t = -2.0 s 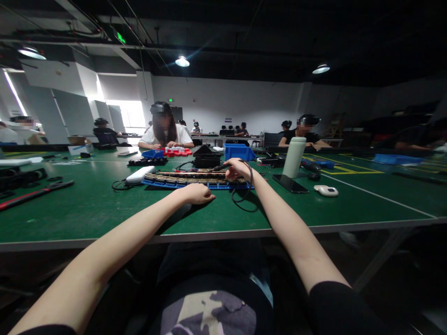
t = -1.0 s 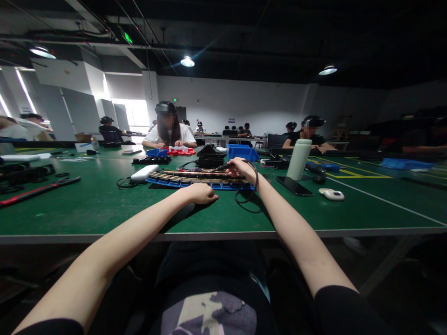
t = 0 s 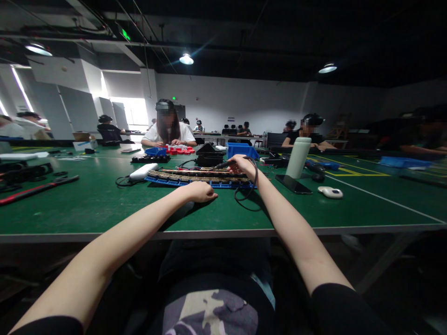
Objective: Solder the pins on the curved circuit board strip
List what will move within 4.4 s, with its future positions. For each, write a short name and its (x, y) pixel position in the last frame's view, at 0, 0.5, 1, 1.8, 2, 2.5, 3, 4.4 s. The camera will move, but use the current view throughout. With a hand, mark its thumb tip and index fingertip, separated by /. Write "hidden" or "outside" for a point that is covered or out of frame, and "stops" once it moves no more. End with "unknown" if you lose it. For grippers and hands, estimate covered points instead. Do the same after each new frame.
black corded soldering iron: (225, 164) (226, 163) (225, 162) (226, 159) (224, 158) (222, 153) stops
left hand: (218, 196)/(207, 201) (218, 196)/(207, 201) (218, 194)/(206, 199) (226, 167)/(225, 164) (223, 165)/(223, 164) (220, 160)/(222, 159) stops
right hand: (230, 160)/(225, 161) (231, 160)/(226, 161) (229, 160)/(225, 159) (226, 159)/(226, 155) (222, 158)/(224, 155) (217, 158)/(225, 151) (224, 162)/(226, 157) (226, 160)/(227, 158)

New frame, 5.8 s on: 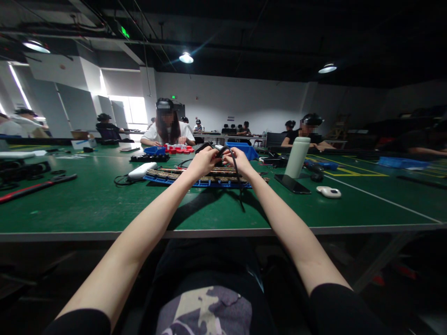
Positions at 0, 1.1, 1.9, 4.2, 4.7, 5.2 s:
right hand: (222, 159)/(224, 154) (215, 159)/(222, 155) (216, 159)/(222, 156) (279, 180)/(293, 176) (279, 180)/(296, 173) (264, 177)/(275, 172)

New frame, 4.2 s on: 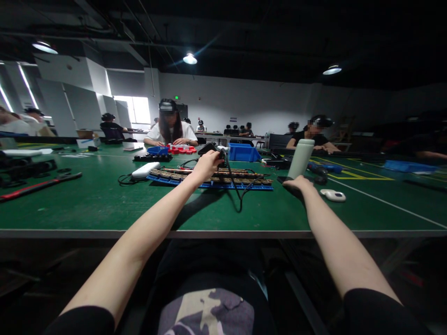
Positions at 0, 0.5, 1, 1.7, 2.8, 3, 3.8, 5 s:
black corded soldering iron: (222, 156) (222, 156) (220, 155) (214, 153) (210, 151) (210, 151) (209, 152) (201, 150)
left hand: (220, 160)/(221, 161) (221, 159)/(221, 160) (222, 157)/(221, 160) (220, 150)/(218, 158) (218, 151)/(216, 153) (217, 152)/(216, 154) (219, 153)/(216, 156) (209, 148)/(209, 153)
right hand: (282, 182)/(297, 178) (283, 182)/(300, 175) (267, 179)/(278, 173) (241, 183)/(251, 189) (242, 196)/(254, 196) stops

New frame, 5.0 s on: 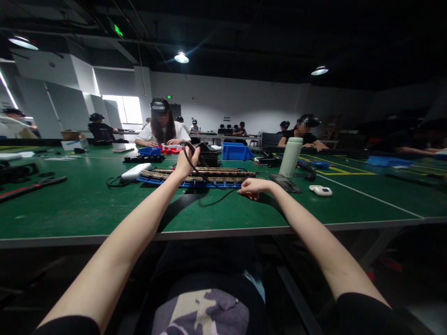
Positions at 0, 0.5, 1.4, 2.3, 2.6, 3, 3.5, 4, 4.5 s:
black corded soldering iron: (191, 150) (193, 151) (195, 151) (195, 152) (195, 150) (196, 150) (195, 150) (197, 152) (205, 156)
left hand: (199, 148)/(199, 152) (201, 149)/(200, 155) (204, 153)/(202, 157) (205, 152)/(202, 156) (205, 152)/(203, 155) (205, 152)/(202, 156) (204, 151)/(202, 157) (207, 151)/(205, 157) (214, 155)/(212, 159)

